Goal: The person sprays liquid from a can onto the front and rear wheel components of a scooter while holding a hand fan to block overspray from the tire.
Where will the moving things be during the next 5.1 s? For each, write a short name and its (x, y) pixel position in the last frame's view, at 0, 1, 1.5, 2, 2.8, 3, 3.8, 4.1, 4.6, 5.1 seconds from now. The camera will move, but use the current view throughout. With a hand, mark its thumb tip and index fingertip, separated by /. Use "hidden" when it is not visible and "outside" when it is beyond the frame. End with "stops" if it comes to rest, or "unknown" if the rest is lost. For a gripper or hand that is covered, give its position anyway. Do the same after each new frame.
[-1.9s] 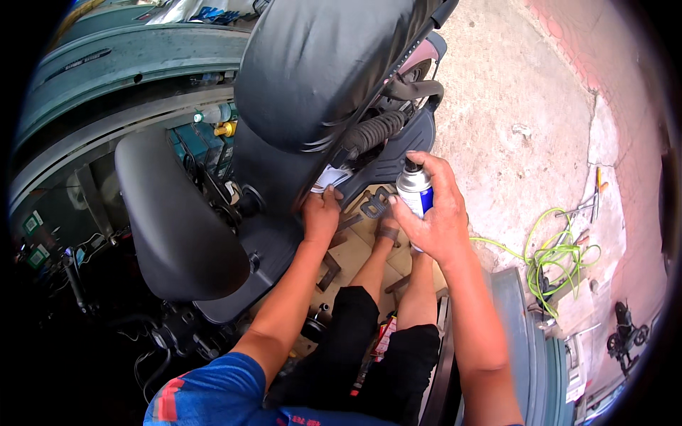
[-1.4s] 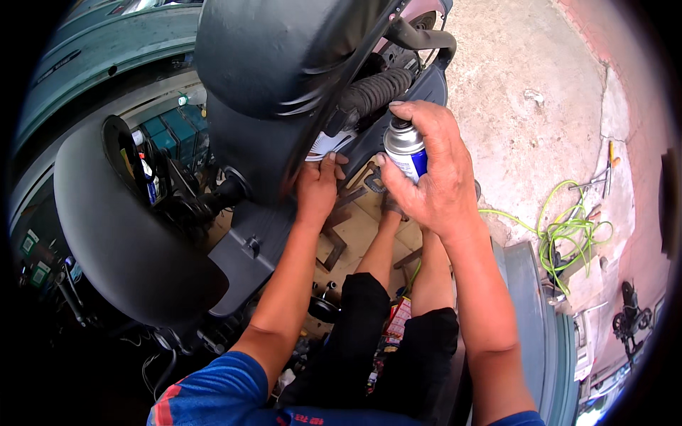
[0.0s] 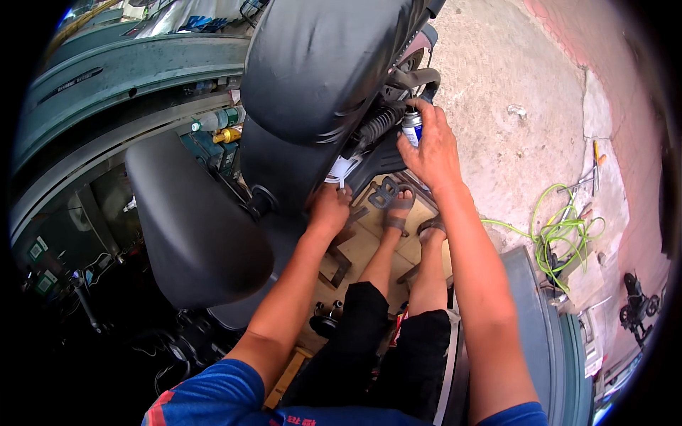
blue and white spray can: (412, 130) (404, 153) (409, 152) (410, 145) (371, 189) (371, 178) (393, 141) (389, 164) (388, 157) (408, 124)
paint-stained plastic hand fan: (342, 167) (339, 164) (337, 159) (340, 159) (345, 158) (343, 156) (338, 148) (340, 152) (347, 155) (355, 158)
left hand: (342, 193)/(345, 193) (337, 191)/(344, 193) (338, 190)/(344, 192) (339, 188)/(345, 190) (348, 180)/(349, 164) (346, 181)/(350, 169) (337, 183)/(345, 187) (338, 184)/(346, 188) (340, 187)/(347, 187) (343, 187)/(349, 189)
right hand: (404, 135)/(413, 102) (396, 151)/(412, 120) (396, 146)/(421, 122) (398, 145)/(419, 117) (361, 181)/(381, 157) (365, 171)/(385, 151) (385, 142)/(409, 122) (376, 157)/(406, 137) (384, 160)/(397, 126) (403, 130)/(408, 95)

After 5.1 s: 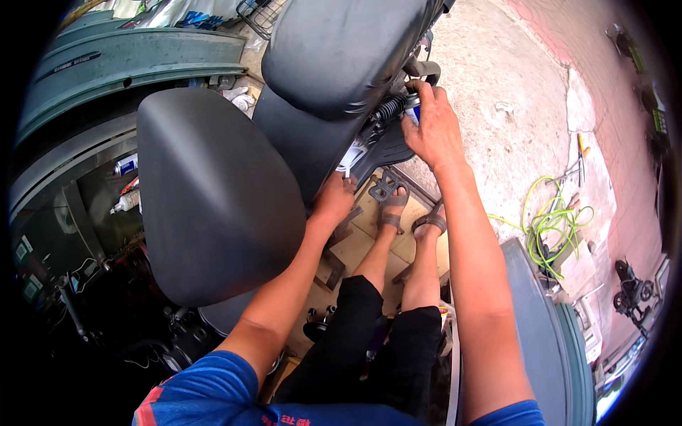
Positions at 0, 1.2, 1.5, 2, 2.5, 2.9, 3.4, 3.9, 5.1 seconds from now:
blue and white spray can: (412, 112) (394, 136) (392, 168) (386, 168) (406, 144) (431, 197) (506, 249) (565, 218) hidden
paint-stained plastic hand fan: (354, 152) (350, 151) (348, 152) (349, 153) (349, 150) (350, 185) (400, 204) (453, 157) (571, 194)
left hand: (343, 181)/(348, 183) (346, 182)/(351, 183) (345, 182)/(351, 182) (344, 179)/(350, 177) (343, 182)/(351, 182) (338, 237)/(341, 231) (382, 270)/(383, 264) (406, 241)/(406, 213) (599, 208)/(594, 213)
right hand: (407, 118)/(412, 84) (391, 146)/(391, 104) (384, 170)/(390, 134) (379, 170)/(388, 135) (401, 140)/(418, 112) (429, 179)/(456, 161) (511, 225)/(536, 203) (567, 196)/(584, 171) unknown

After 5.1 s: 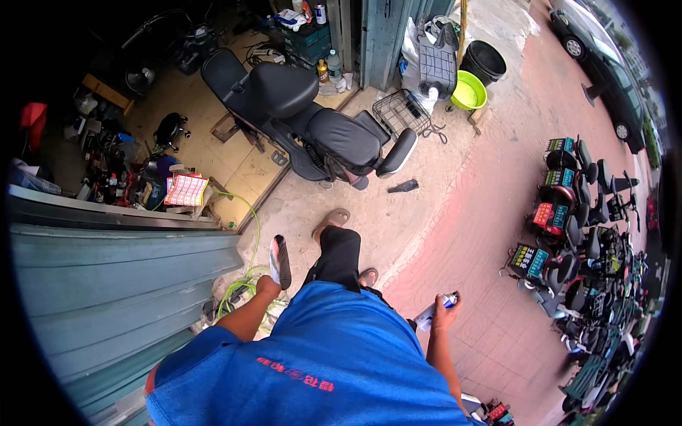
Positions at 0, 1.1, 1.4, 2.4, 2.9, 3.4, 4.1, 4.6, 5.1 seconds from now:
blue and white spray can: (435, 311) (421, 310) (442, 297) (406, 278) (362, 232) (343, 185) (336, 190) (341, 182) (350, 191)
paint-stained plastic hand fan: (280, 262) (267, 285) (296, 257) (343, 212) (353, 179) (346, 184) (353, 172) (347, 180) (331, 203)
left hand: (275, 286)/(272, 286) (266, 317)/(265, 312) (288, 293)/(287, 285) (346, 240)/(348, 241) (365, 204)/(367, 204) (367, 203)/(367, 198) (362, 203)/(364, 199) (368, 205)/(369, 199) (321, 236)/(320, 228)
right hand: (438, 297)/(456, 293) (416, 299)/(433, 286) (433, 287)/(448, 272) (398, 270)/(406, 253) (356, 232)/(358, 209) (339, 188)/(336, 172) (335, 191)/(327, 177) (339, 186)/(334, 171) (344, 192)/(342, 175)

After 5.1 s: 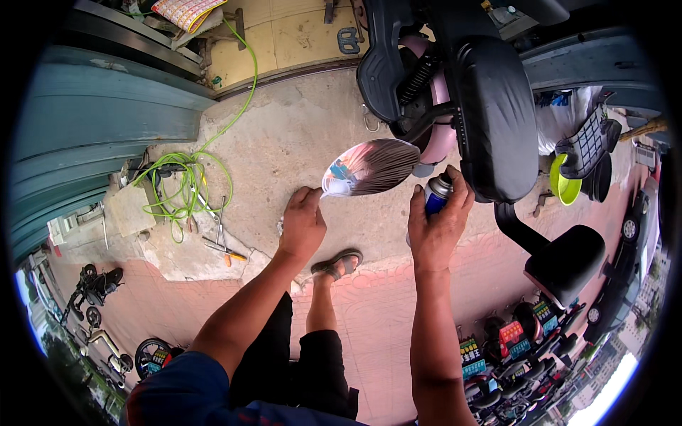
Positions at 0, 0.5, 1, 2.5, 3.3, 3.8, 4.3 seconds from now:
blue and white spray can: (435, 202) (423, 188) (417, 149) (468, 302) (504, 301) (545, 280) (572, 265)
paint-stained plastic hand fan: (371, 168) (389, 94) (395, 101) (280, 359) (360, 380) (409, 377) (516, 257)
left hand: (317, 205)/(323, 191) (316, 108)/(332, 99) (324, 112)/(342, 105) (289, 388)/(287, 387) (374, 394)/(374, 393) (421, 391)/(418, 389) (503, 306)/(499, 298)
right hand: (421, 190)/(450, 166) (412, 177)/(444, 153) (410, 146)/(437, 124) (454, 296)/(467, 267) (499, 297)/(511, 273) (539, 282)/(550, 260) (567, 261)/(577, 240)

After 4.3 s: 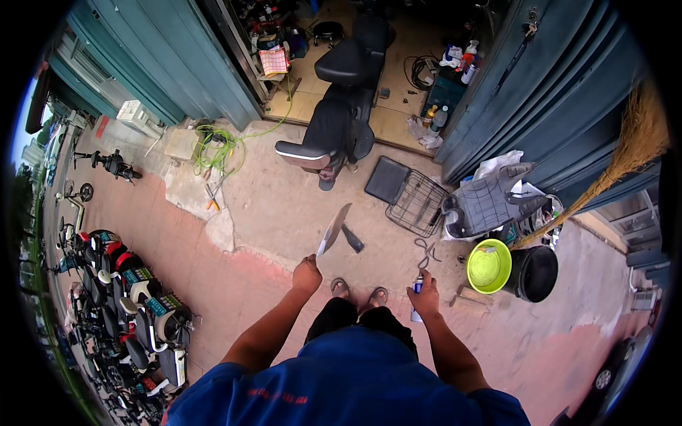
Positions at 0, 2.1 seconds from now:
blue and white spray can: (417, 298) (359, 145)
paint-stained plastic hand fan: (334, 228) (338, 154)
left hand: (313, 265)/(314, 259) (340, 184)/(339, 177)
right hand: (410, 289)/(424, 270) (361, 146)/(352, 139)

